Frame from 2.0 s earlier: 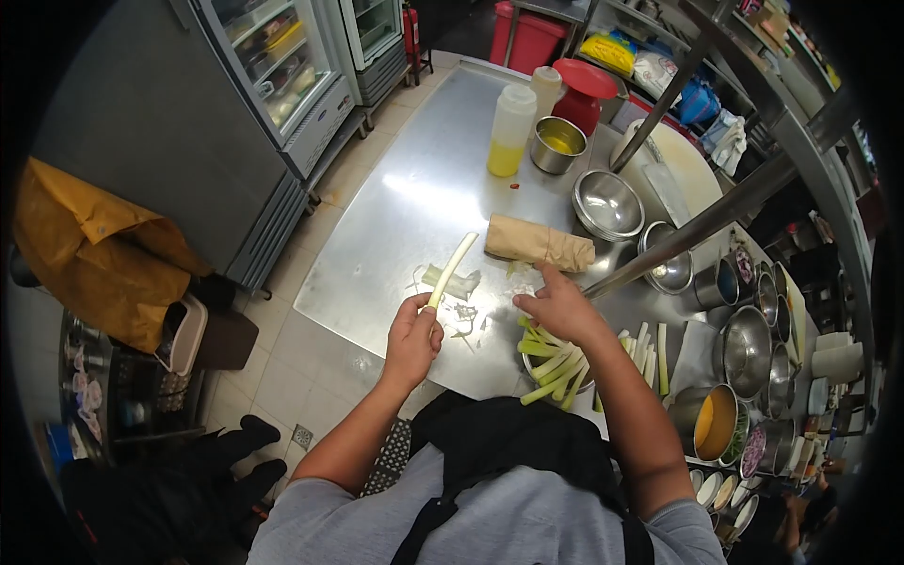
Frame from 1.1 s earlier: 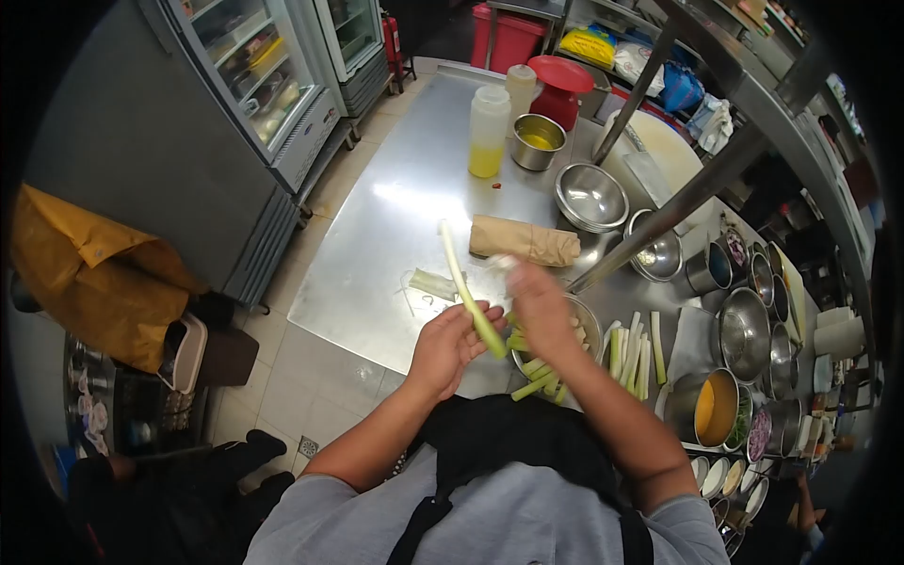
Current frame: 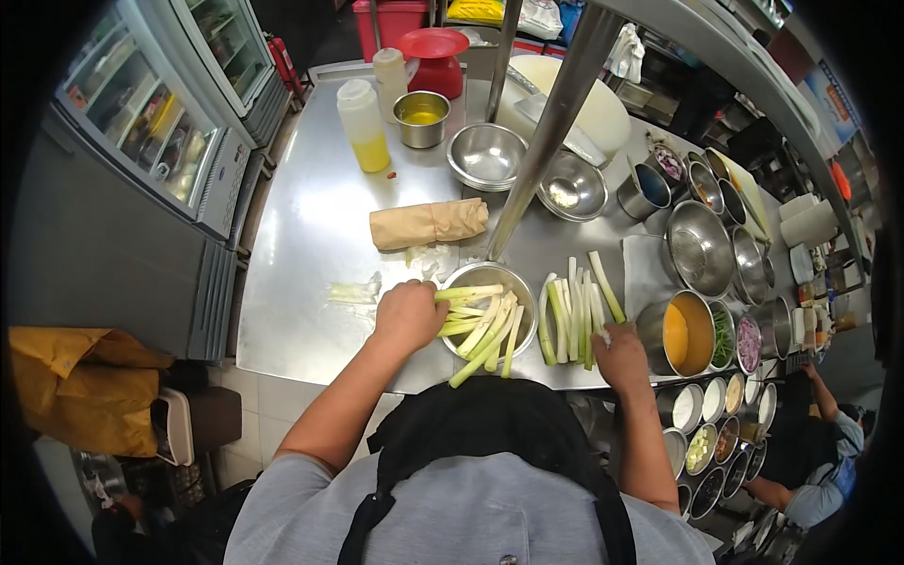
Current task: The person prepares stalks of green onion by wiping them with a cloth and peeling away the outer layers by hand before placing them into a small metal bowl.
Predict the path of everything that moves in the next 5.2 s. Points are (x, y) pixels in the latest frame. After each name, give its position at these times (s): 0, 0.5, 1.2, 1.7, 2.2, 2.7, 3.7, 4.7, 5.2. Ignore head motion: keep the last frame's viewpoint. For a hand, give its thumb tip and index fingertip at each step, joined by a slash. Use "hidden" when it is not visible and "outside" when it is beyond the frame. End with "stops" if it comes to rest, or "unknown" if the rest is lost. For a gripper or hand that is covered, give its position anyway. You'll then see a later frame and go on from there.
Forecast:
crumpled white wiping cloth: (603, 335) (530, 284) (458, 302) (482, 235) (441, 295) (472, 306) (547, 280) (448, 324) (503, 273)
long green onion stalk: (466, 292) (468, 272) (443, 289) (454, 304) (430, 273) (474, 284) (518, 312) (470, 297) (404, 295)
left hand: (441, 305)/(427, 305) (438, 295)/(429, 295) (421, 320)/(439, 340) (431, 334)/(444, 362) (424, 319)/(408, 291) (443, 337)/(439, 310) (498, 360)/(497, 345) (431, 321)/(436, 343) (383, 329)/(405, 338)
right hand: (600, 338)/(609, 328) (535, 299)/(540, 274) (458, 306)/(450, 298) (471, 258)/(465, 255) (441, 296)/(450, 312) (463, 296)/(463, 312) (523, 287)/(524, 295) (476, 330)/(461, 291) (504, 284)/(503, 264)

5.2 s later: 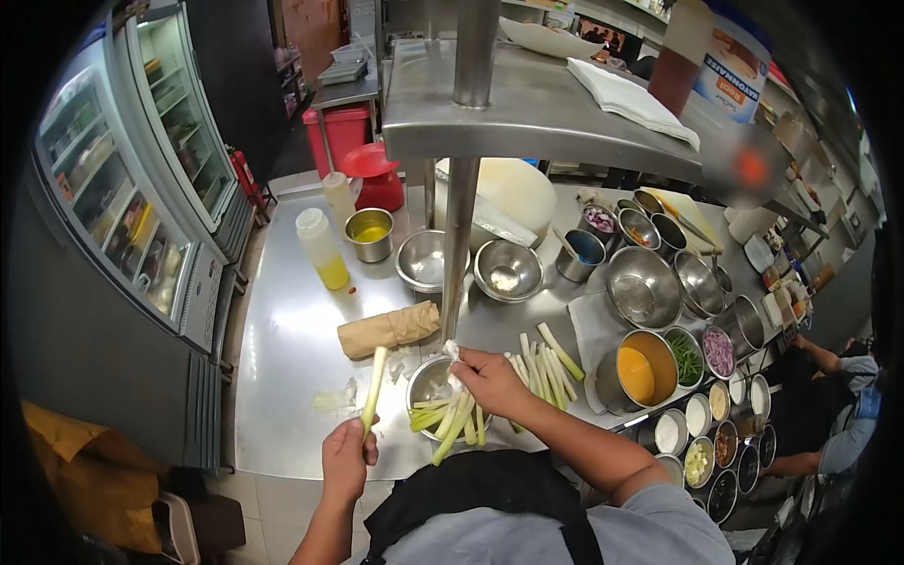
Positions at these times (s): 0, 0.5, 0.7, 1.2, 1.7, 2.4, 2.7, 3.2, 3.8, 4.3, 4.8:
crumpled white wiping cloth: (452, 362) (414, 404) (430, 345) (419, 400) (449, 362) (553, 357) (550, 363) (506, 373) (432, 390) (406, 347) (388, 409)
long green onion stalk: (373, 393) (422, 376) (425, 388) (423, 370) (412, 376) (547, 356) hidden hidden hidden hidden hidden
curved pale green onion stalk: hidden hidden hidden hidden hidden hidden hidden (428, 402) (439, 373) (402, 401) (364, 381)
left hand: (359, 421)/(380, 428) (407, 412)/(422, 430) (410, 419)/(423, 439) (413, 412)/(430, 424) (408, 412)/(405, 406) (410, 414)/(389, 389) (423, 417)/(412, 401) (446, 426)/(430, 430) (431, 420)/(429, 418) (388, 443)/(386, 439) (360, 419)/(373, 419)
right hand: (453, 371)/(450, 354) (408, 401)/(410, 406) (424, 351)/(423, 358) (411, 397)/(412, 404) (446, 365)/(435, 365) (542, 360)/(549, 359) (542, 377)/(557, 367) (504, 387)/(510, 390) (426, 372)/(422, 378) (405, 328)/(405, 339) (373, 404)/(378, 409)

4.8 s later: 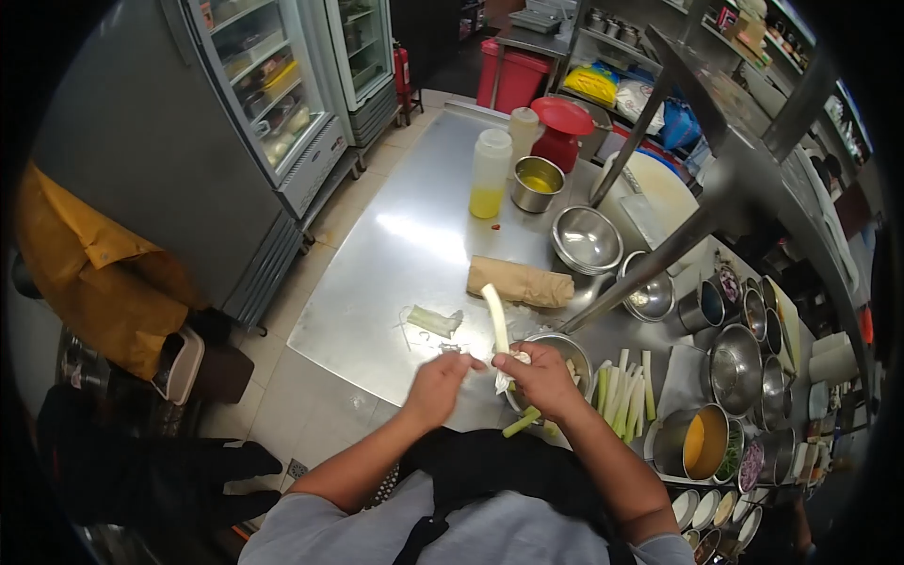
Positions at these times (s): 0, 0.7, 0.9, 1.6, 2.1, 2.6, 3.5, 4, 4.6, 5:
crumpled white wiping cloth: (508, 367) (637, 423) (639, 419) (623, 398) (591, 363) (583, 353) (577, 329) (549, 361) (519, 338) (508, 367)
curved pale green onion stalk: (499, 328) (641, 401) (640, 399) hidden hidden hidden hidden hidden hidden hidden
green onion stalk with loose skin: hidden hidden hidden (570, 382) (562, 365) (560, 358) (542, 337) (521, 364) (480, 354) (496, 360)
left hand: (475, 364)/(481, 368) (519, 373)/(523, 357) (531, 390)/(532, 378) (558, 402)/(544, 401) (548, 393)/(540, 384) (544, 394)/(543, 386) (527, 355)/(530, 340) (515, 323)/(520, 327) (468, 307)/(473, 313) (481, 310)/(493, 318)
right hand: (498, 355)/(495, 361) (629, 423)/(642, 420) (632, 419)/(644, 414) (617, 393)/(613, 387) (583, 349)/(579, 351) (577, 339)/(570, 343) (563, 326)/(557, 328) (544, 331)/(544, 336) (505, 345)/(514, 338) (501, 337)/(489, 340)

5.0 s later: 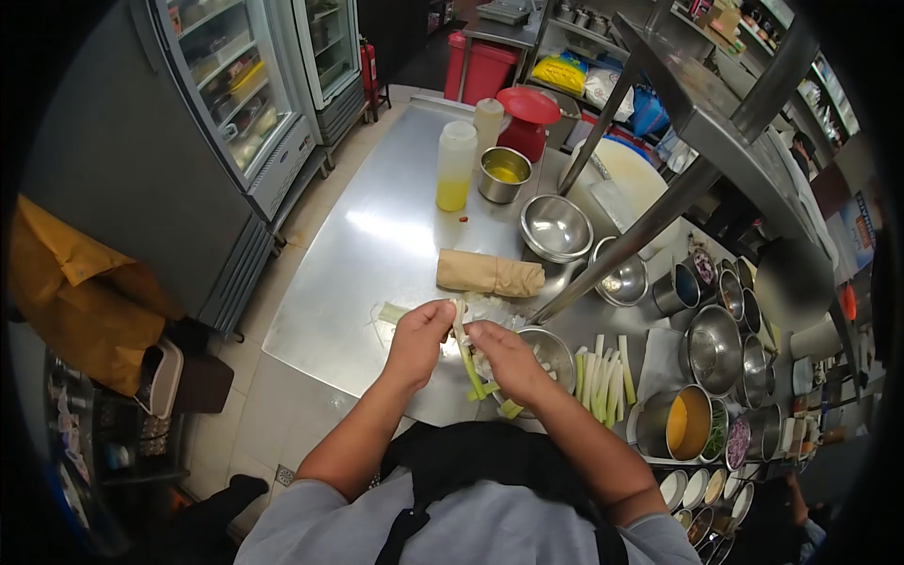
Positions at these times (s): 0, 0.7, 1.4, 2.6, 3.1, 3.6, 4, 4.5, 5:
crumpled white wiping cloth: (480, 359) (495, 359) (509, 359) (504, 333) (488, 334) (513, 322) (491, 348) (484, 372) (470, 341)
green onion stalk with loose skin: (468, 353) (468, 321) (492, 329) (464, 323) (389, 321) (479, 330) (470, 310) (412, 284) (454, 309)
peeled green onion outer layer: hidden hidden hidden (487, 320) (463, 322) (427, 315) stops
left hand: (449, 303)/(463, 311) (462, 310)/(464, 313) (482, 339)/(489, 351) (468, 328)/(478, 344) (385, 301)/(399, 312) (465, 345)/(475, 354) (466, 324)/(475, 316) (418, 266)/(437, 276) (457, 303)/(490, 302)
right hand: (470, 329)/(459, 333) (471, 333)/(473, 327) (504, 317)/(497, 327) (489, 329)/(489, 341) (467, 342)/(477, 330) (488, 313)/(490, 321) (471, 344)/(470, 346) (461, 372)/(466, 363) (474, 331)/(464, 308)

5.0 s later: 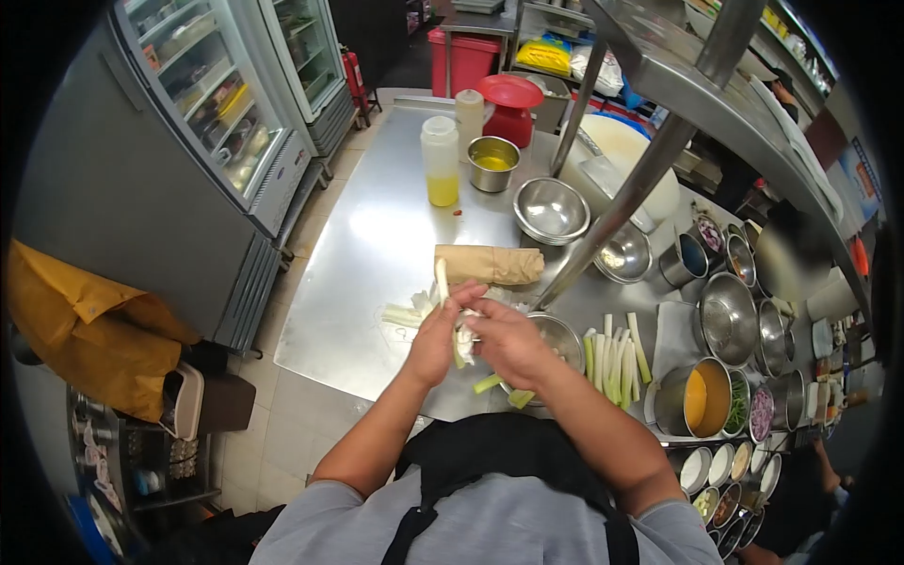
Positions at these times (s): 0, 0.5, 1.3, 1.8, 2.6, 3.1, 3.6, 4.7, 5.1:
crumpled white wiping cloth: (466, 333) (480, 362) (512, 321) (533, 332) (634, 372) (597, 366) (600, 337) (656, 360) (649, 365)
green onion stalk with loose skin: (446, 304) (454, 331) (473, 283) (550, 302) (633, 361) hidden hidden hidden hidden
pale green onion stalk: hidden hidden hidden hidden (547, 360) (550, 339) (589, 346) (660, 336) hidden
left hand: (448, 297)/(482, 293) (431, 281)/(441, 298) (439, 306)/(457, 300) (524, 345)/(520, 359) (527, 384)/(521, 376) (527, 362)/(514, 363) (561, 383)/(551, 381) (561, 383)/(554, 376) (539, 395)/(515, 389)
right hand: (468, 323)/(458, 302) (475, 357)/(475, 356) (508, 332)/(502, 317) (534, 322)/(525, 323) (629, 372)/(636, 375) (601, 366)/(592, 359) (609, 315)/(598, 307) (651, 356)/(649, 358) (645, 364)/(652, 361)

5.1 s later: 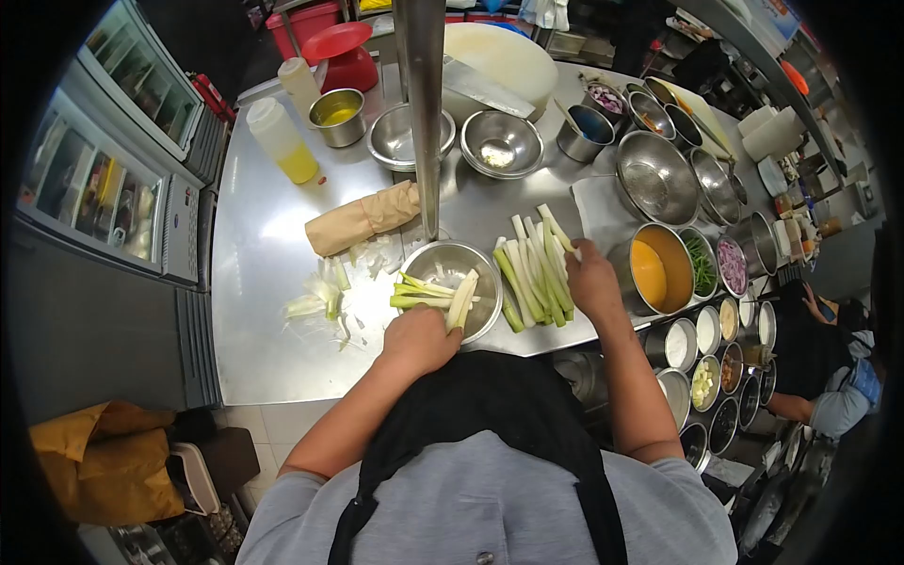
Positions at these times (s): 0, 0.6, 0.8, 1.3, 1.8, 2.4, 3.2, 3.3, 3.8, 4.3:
crumpled white wiping cloth: (575, 256) (436, 277) (488, 204) (454, 274) (437, 287) (557, 254) (504, 261) (507, 255) (465, 276) (491, 279)
thick green onion stalk: (462, 301) (427, 307) (435, 291) (439, 277) (416, 292) (546, 253) hidden hidden hidden hidden
thin green onion stalk: hidden hidden hidden hidden hidden (456, 301) (484, 279) (485, 276) (477, 256) (477, 254)
left hand: (458, 333)/(434, 335) (437, 316)/(449, 307) (428, 327)/(445, 321) (450, 315)/(450, 323) (433, 309)/(445, 339) (442, 324)/(428, 319) (472, 316)/(459, 321) (470, 312)/(456, 319) (469, 313)/(457, 319) (460, 312)/(452, 320)
right hand: (569, 256)/(578, 249) (440, 282)/(428, 260) (489, 210)/(473, 190) (448, 247)/(440, 234) (444, 276)/(426, 267) (558, 259)/(563, 241) (500, 218)/(486, 218) (505, 210)/(491, 211) (458, 275)/(451, 253) (504, 237)/(486, 231)

